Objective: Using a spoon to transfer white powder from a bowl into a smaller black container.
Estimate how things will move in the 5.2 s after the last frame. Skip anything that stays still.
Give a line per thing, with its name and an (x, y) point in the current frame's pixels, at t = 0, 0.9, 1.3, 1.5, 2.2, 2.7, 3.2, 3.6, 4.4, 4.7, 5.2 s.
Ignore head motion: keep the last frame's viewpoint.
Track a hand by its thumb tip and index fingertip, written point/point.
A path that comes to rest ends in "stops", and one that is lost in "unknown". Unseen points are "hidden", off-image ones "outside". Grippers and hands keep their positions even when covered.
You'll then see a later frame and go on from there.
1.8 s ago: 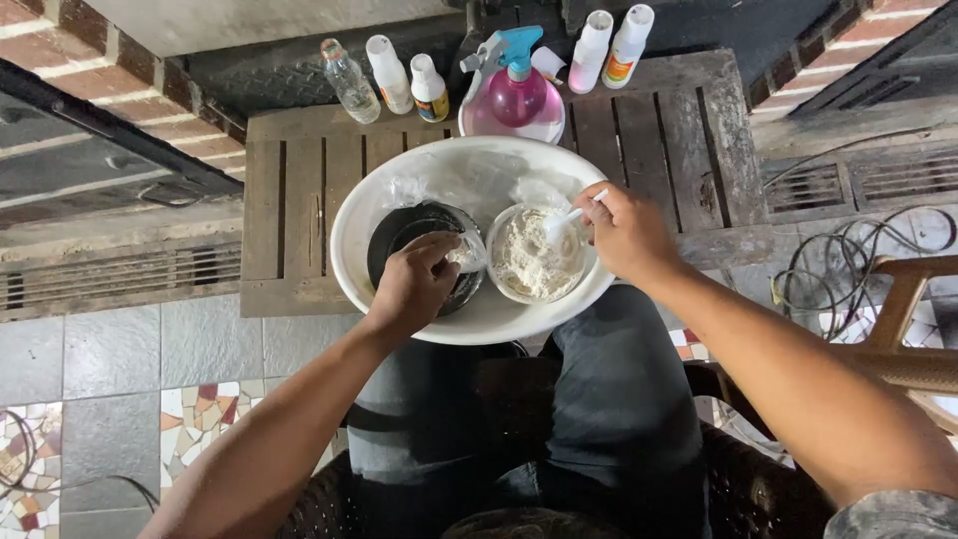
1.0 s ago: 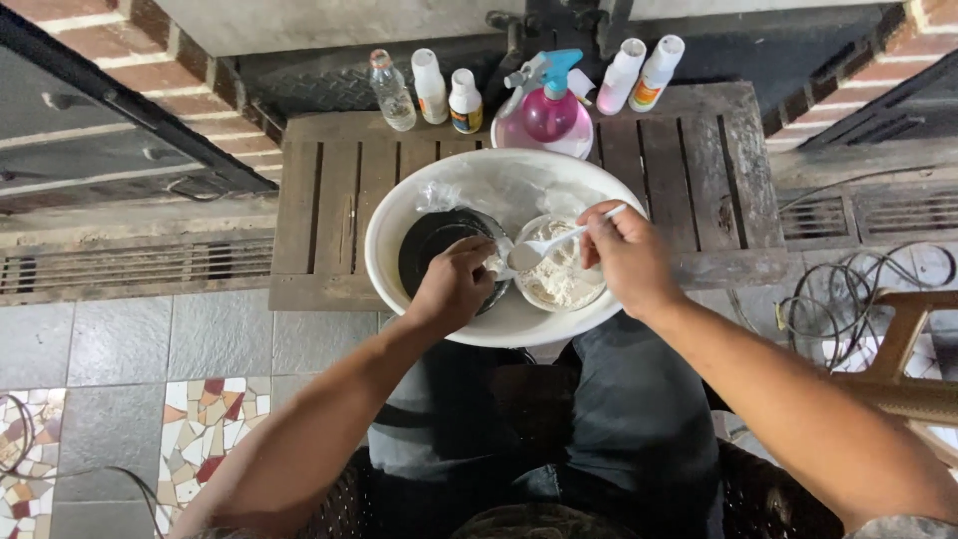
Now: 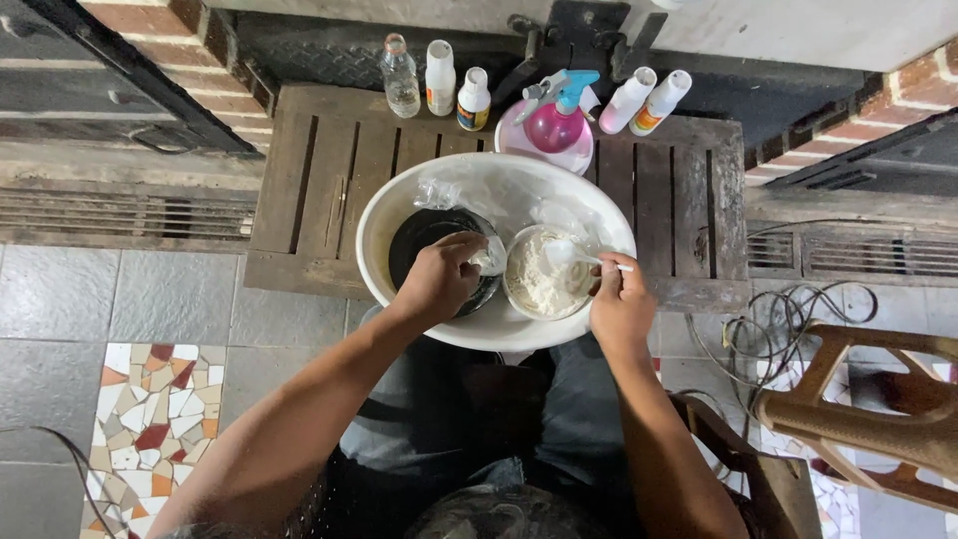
white plastic spoon: (582, 259) (585, 265) (597, 267) (604, 264) (584, 272) (599, 271) (599, 274) (600, 274) (574, 275) (514, 281) (578, 242)
right hand: (614, 268)/(603, 261) (606, 272)/(596, 266) (615, 278)/(604, 270) (628, 278)/(617, 267) (605, 285)/(594, 276) (616, 287)/(609, 278) (619, 288)/(613, 280) (620, 281)/(611, 276) (610, 283)/(594, 276) (527, 284)/(511, 276) (589, 236)/(585, 239)

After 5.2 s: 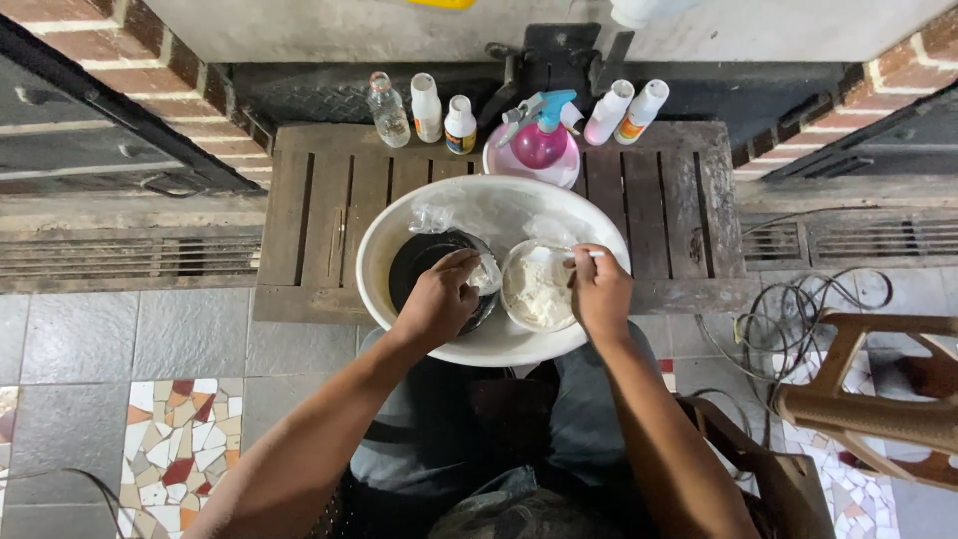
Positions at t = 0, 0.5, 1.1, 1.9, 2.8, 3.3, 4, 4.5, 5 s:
white plastic spoon: (569, 255) (573, 258) (571, 289) (564, 301) (558, 298) (558, 297) (564, 295) (568, 289) (578, 286)
right hand: (579, 248)/(576, 251) (574, 250)/(567, 249) (589, 301)/(582, 290) (578, 312)/(567, 299) (574, 314)/(565, 302) (576, 311)/(572, 298) (580, 305)/(574, 298) (584, 297)/(580, 289) (591, 296)/(587, 287)

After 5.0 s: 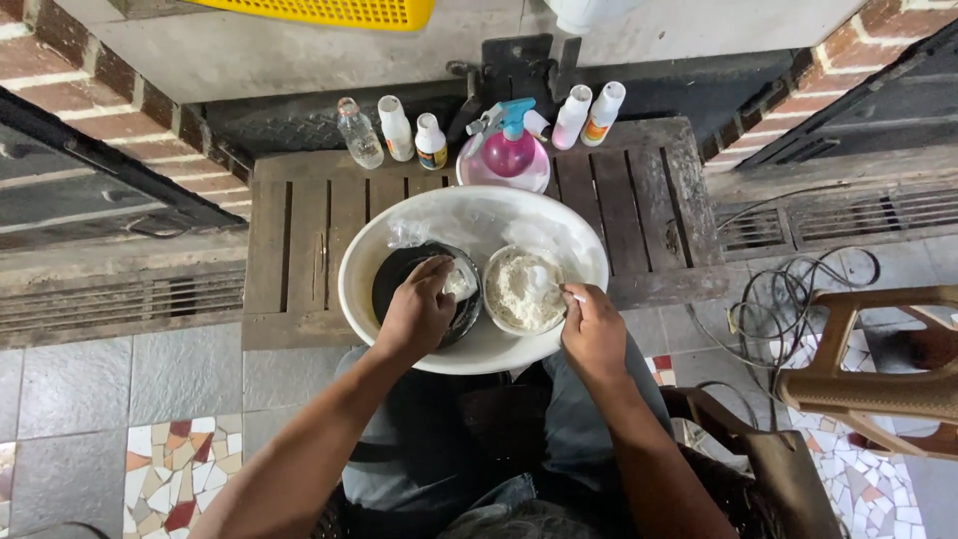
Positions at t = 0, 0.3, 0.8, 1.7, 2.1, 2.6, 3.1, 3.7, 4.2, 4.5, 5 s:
white plastic spoon: (557, 287) (553, 287) (564, 286) (568, 291) (482, 306) (547, 296) (550, 294) (548, 296) (560, 291) stops
right hand: (570, 296)/(566, 287) (568, 294)/(564, 287) (585, 293)/(578, 289) (605, 297)/(591, 291) (491, 315)/(479, 309) (563, 301)/(559, 296) (570, 298)/(565, 294) (564, 299)/(562, 296) (577, 296)/(572, 292) stops

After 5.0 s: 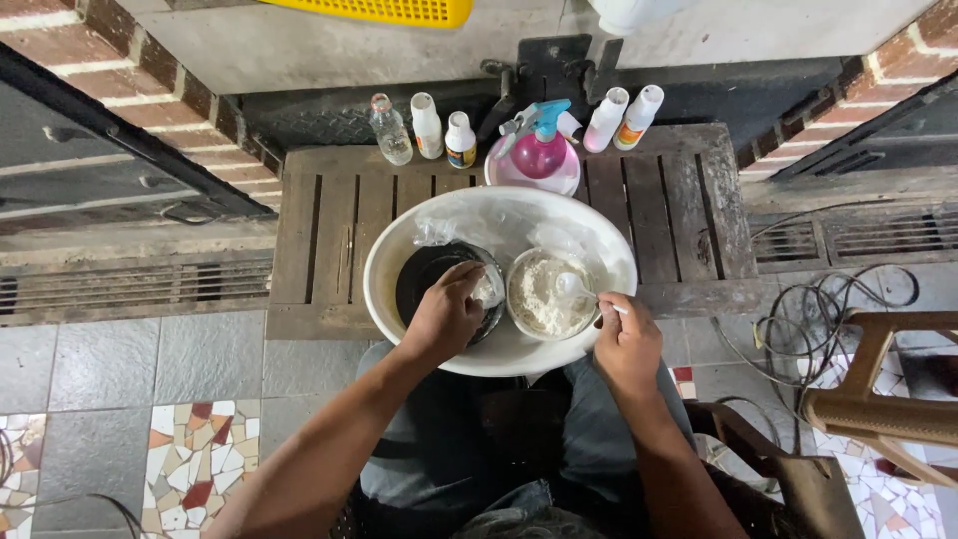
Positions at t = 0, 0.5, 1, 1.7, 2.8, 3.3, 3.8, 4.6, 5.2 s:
white plastic spoon: (587, 295) (590, 295) (552, 302) (568, 291) (597, 297) (598, 293) (589, 293) stops
right hand: (608, 304)/(602, 298) (611, 299)/(605, 295) (577, 306)/(567, 301) (587, 295)/(582, 291) (612, 302)/(609, 298) (619, 300)/(613, 296) (610, 300)/(604, 297) stops

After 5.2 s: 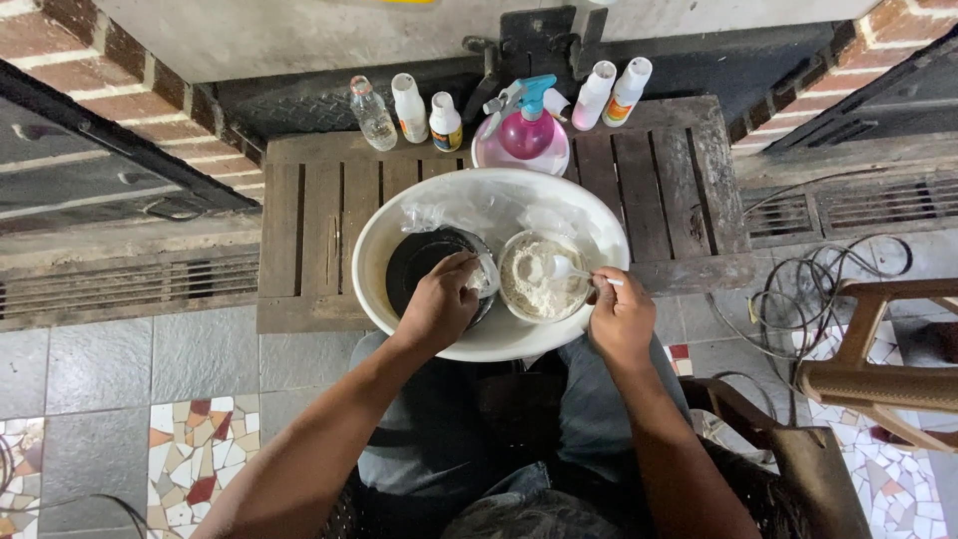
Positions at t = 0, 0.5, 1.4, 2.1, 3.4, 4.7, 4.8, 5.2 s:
white plastic spoon: (581, 274) (576, 281) (558, 268) (595, 277) (582, 288) (582, 296) (577, 295) (577, 282)
right hand: (602, 275)/(597, 273) (609, 288)/(596, 285) (577, 273)/(569, 269) (612, 285)/(607, 281) (595, 303)/(586, 294) (592, 302)/(587, 293) (587, 302)/(580, 294) (593, 294)/(585, 286)

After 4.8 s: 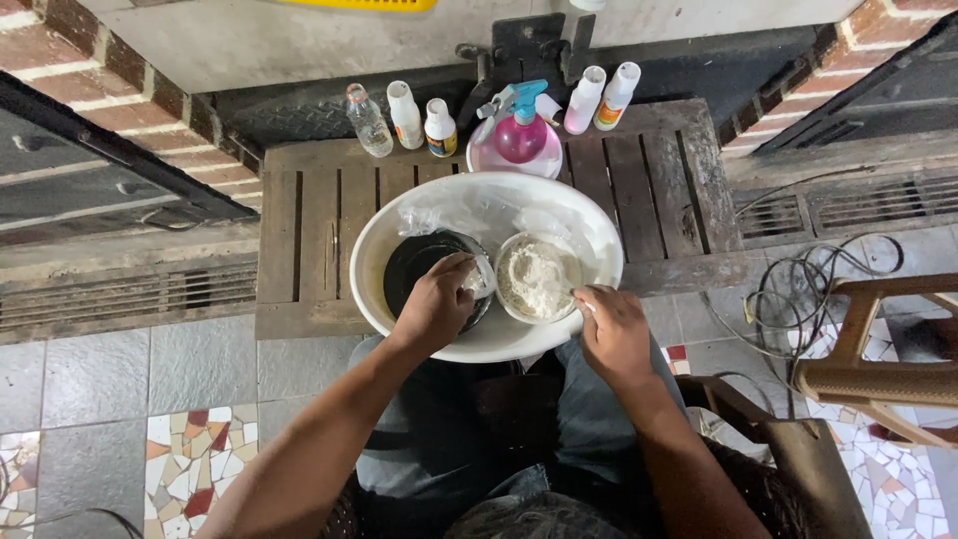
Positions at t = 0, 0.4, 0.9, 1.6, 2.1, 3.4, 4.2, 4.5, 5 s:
white plastic spoon: (572, 293) (571, 281) (576, 275) (579, 275) (594, 275) (568, 272) (583, 268) (585, 269) (572, 277)
right hand: (581, 300)/(575, 292) (587, 292)/(579, 285) (591, 281)/(586, 276) (597, 277)/(592, 274) (622, 276)/(611, 274) (582, 275)/(574, 270) (600, 273)/(592, 270) (605, 276)/(598, 271) (600, 282)/(588, 277)

